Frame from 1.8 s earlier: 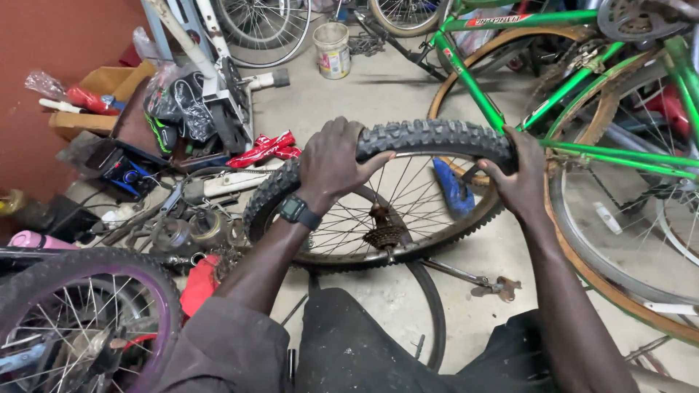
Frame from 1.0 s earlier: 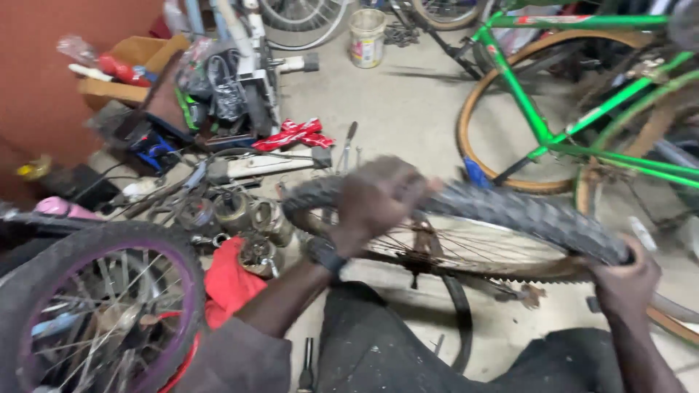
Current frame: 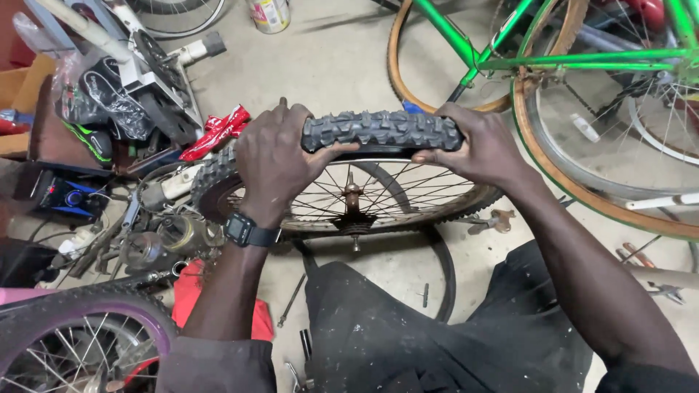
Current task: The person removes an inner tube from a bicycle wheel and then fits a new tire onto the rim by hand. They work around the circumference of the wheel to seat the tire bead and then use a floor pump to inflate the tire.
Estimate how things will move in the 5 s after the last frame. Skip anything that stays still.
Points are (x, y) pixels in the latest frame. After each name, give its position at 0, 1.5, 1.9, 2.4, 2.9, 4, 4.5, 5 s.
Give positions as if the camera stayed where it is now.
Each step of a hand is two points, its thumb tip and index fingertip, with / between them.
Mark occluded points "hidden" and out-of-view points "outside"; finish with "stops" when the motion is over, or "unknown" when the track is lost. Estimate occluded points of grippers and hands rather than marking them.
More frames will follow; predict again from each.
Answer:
bicycle wheel with knobby black tire: (352, 180) (350, 190) (353, 192) (340, 173) (343, 168) (393, 177) (408, 173) (403, 171)
left hand: (351, 150)/(304, 123) (334, 126)/(321, 86) (301, 134)/(293, 96) (260, 115)/(249, 109) (245, 99)/(228, 101) (390, 111)/(366, 73) (386, 107)/(360, 64) (386, 103)/(355, 77)
right hand: (420, 161)/(434, 125) (429, 163)/(441, 114) (431, 174)/(442, 128) (482, 192)/(473, 173) (473, 197)/(482, 182) (524, 189)/(538, 156) (522, 188)/(539, 169) (522, 193)/(534, 171)

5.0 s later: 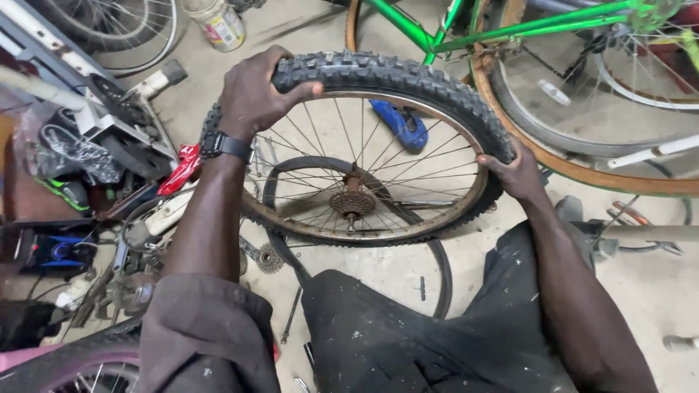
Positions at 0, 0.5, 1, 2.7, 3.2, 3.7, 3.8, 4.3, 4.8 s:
bicycle wheel with knobby black tire: (358, 155) (365, 153) (358, 153) hidden hidden outside outside outside outside
floor pump with gauge and hose: (647, 233) (647, 233) (647, 233) (647, 233) (647, 233) (647, 233) (647, 233) outside (659, 165)
left hand: (322, 90)/(293, 69) (297, 70)/(297, 69) (301, 73)/(292, 70) unknown
right hand: (480, 162)/(491, 139) (483, 165)/(493, 142) (477, 167)/(487, 142) outside unknown

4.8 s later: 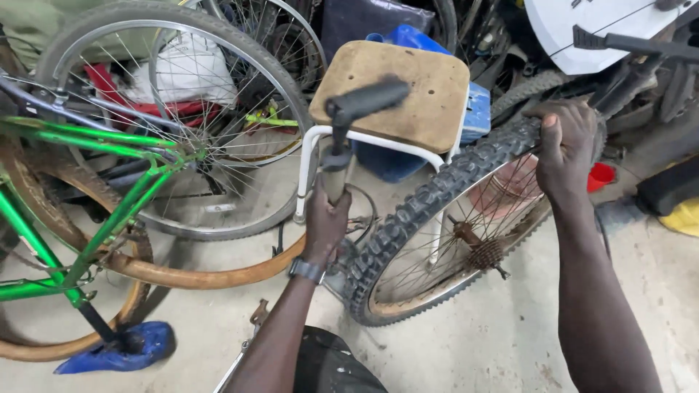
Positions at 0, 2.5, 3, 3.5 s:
bicycle wheel with knobby black tire: (472, 224) outside stops
floor pump with gauge and hose: (333, 191) outside outside outside
right hand: (551, 116)/(527, 116) (201, 168)/(218, 162) outside outside

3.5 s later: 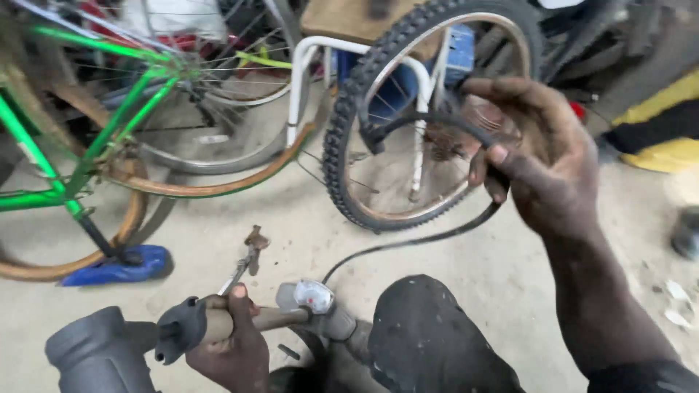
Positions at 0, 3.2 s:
left hand: (238, 288)/(231, 305) (451, 200)/(441, 189)
right hand: (498, 155)/(503, 86) (578, 170)/(576, 161)

